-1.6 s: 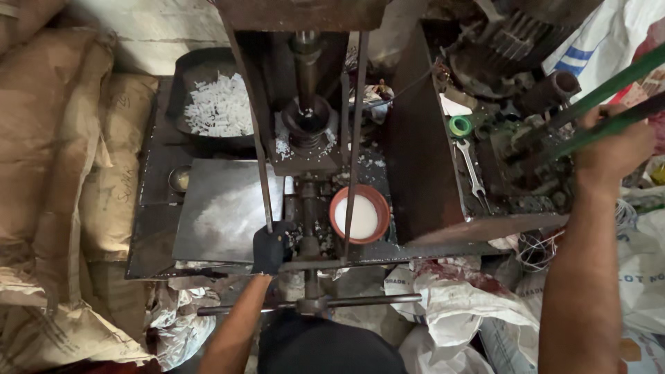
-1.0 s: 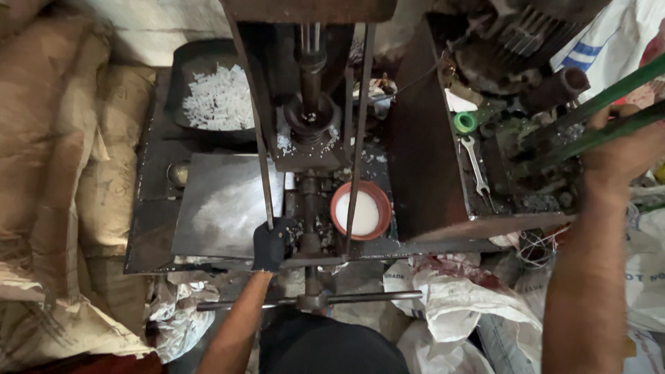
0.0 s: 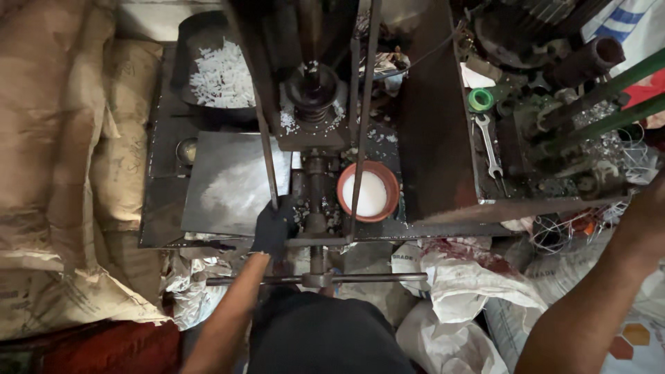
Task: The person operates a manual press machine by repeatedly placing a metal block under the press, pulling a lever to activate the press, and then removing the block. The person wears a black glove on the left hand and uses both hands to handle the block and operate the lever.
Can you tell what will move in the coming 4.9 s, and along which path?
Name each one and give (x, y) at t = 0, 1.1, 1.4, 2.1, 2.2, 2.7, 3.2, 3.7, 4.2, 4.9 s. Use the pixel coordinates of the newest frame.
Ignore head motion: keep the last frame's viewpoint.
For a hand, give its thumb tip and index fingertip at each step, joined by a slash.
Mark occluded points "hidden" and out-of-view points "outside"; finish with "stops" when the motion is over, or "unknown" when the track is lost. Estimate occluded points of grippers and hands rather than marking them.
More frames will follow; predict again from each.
steel T-bar screw handle: (317, 279) (319, 273) (313, 266) (326, 276) (320, 272) stops
metal mould block: (299, 160) hidden hidden hidden hidden hidden (276, 162) (235, 171) (234, 167) (231, 166)
left hand: (289, 199)/(295, 200) (256, 273)/(252, 271) (267, 272)/(266, 270) (236, 215)/(242, 214) (247, 214)/(251, 215) (306, 169)/(299, 154) (285, 171)/(274, 152) (240, 186)/(219, 167) stops
right hand: (661, 189)/(658, 189) (455, 260)/(440, 277) (348, 269)/(340, 288) (228, 264)/(231, 266) (247, 232)/(251, 238) (341, 164)/(337, 165) (334, 166)/(333, 162) (331, 157)/(332, 153) (340, 165)/(345, 163) (379, 175)/(383, 174)

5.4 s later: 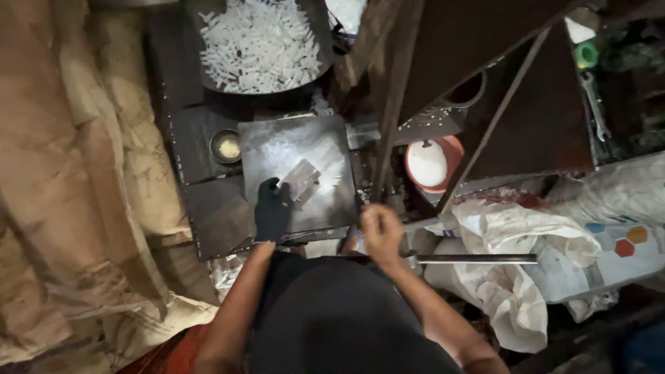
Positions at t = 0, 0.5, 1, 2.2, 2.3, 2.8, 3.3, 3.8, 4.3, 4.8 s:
metal mould block: (300, 180) (297, 182) (299, 181) (302, 174) (299, 180) (305, 192) (331, 187) (312, 193) (292, 183) (281, 172)
left hand: (286, 188)/(276, 181) (268, 235)/(270, 230) (321, 210)/(310, 193) (307, 178)/(307, 154) (306, 203)/(292, 158) (303, 185)/(304, 169) (336, 202)/(333, 169) (307, 215)/(304, 163) (279, 167)/(280, 167) (257, 172)/(260, 160)
right hand: (367, 209)/(370, 202) (292, 207)/(319, 169) (320, 187)/(320, 170) (403, 188)/(405, 183) (407, 190)/(409, 183) (403, 190)/(407, 187) (400, 191)/(404, 189) (404, 201)/(405, 195) (300, 191)/(299, 196) (323, 196)/(319, 199)

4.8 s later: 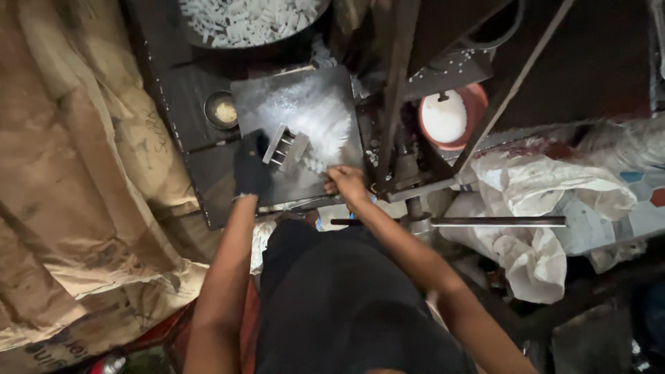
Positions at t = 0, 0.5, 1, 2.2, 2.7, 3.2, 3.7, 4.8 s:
metal mould block: (286, 148) (289, 168) (281, 176) (300, 164) (297, 161) (311, 147) (361, 102) hidden
flat metal mould end plate: hidden hidden hidden (328, 161) (311, 168) hidden hidden hidden
left hand: (260, 148)/(262, 135) (304, 202)/(263, 171) (291, 184)/(272, 179) (331, 175)/(319, 164) (280, 171)/(275, 150) (315, 167)/(295, 137) (369, 121)/(350, 90) (346, 134)/(350, 131)
right hand: (330, 171)/(326, 174) (299, 120)/(290, 96) (285, 168)/(274, 158) (368, 191)/(364, 189) (303, 170)/(317, 147) (392, 176)/(391, 169) (424, 158)/(428, 158) (435, 188)/(439, 186)

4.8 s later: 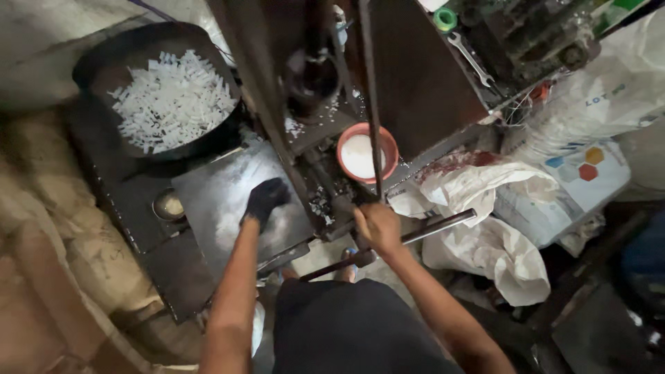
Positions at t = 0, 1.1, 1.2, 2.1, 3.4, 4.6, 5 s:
green press lever: hidden hidden hidden outside outside (660, 7) (660, 7)
left hand: (279, 186)/(283, 183) (301, 309)/(295, 303) (302, 311)/(293, 304) (320, 219)/(300, 212) (315, 202)/(321, 204) (314, 205)/(319, 205) (311, 201)/(313, 202)
right hand: (358, 211)/(361, 209) (460, 188)/(448, 195) (456, 187)/(443, 194) (562, 114)/(568, 103) outside unknown

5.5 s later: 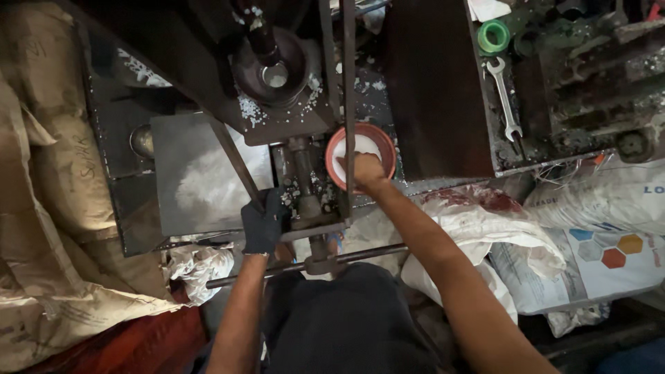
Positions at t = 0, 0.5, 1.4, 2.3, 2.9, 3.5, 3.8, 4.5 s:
steel T-bar screw handle: (320, 264) (320, 264) (320, 264) (320, 264) (320, 264) (317, 258) (325, 260) (335, 258)
handful of white plastic granules: hidden (371, 155) (325, 39) (261, 67) stops
left hand: (277, 190)/(282, 191) (274, 190)/(280, 191) (280, 194)/(285, 190) (280, 194)/(282, 189) (271, 202)/(269, 196) (243, 277)/(239, 274) (255, 264)/(250, 262) (211, 279)/(209, 283)
right hand: (344, 163)/(344, 160) (376, 136)/(377, 145) outside/(336, 13) (436, 25)/(419, 66) (366, 181)/(357, 170) (451, 222)/(441, 234) (455, 226)/(445, 241) (223, 279)/(222, 272)

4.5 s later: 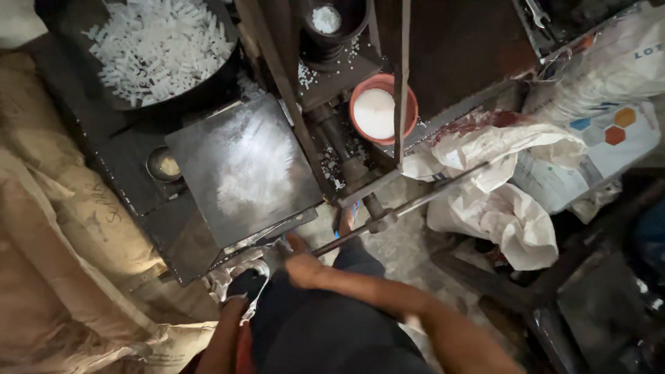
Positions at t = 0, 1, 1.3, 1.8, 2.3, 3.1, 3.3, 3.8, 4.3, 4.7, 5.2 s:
metal mould block: hidden hidden hidden (251, 173) (241, 187) stops
flat metal mould end plate: hidden hidden hidden hidden (247, 202) (266, 195) (267, 178) hidden hidden hidden hidden
left hand: (271, 286)/(268, 291) (294, 144)/(281, 138) (283, 139)/(275, 130) (254, 185)/(227, 169) (226, 227)/(220, 221) (277, 203)/(262, 189) (277, 184)/(267, 176) (287, 141)/(281, 125) (274, 209)/(264, 194) (261, 249)/(252, 225) (255, 254)/(242, 232)
right hand: (290, 278)/(284, 273) (336, 111)/(332, 113) (332, 113)/(327, 113) (355, 162)/(352, 151) (251, 225)/(257, 184) (292, 211)/(291, 193) (337, 179)/(337, 172) (343, 169)/(345, 164) (307, 218)/(302, 211) (268, 199)/(263, 190) (281, 207)/(274, 201)

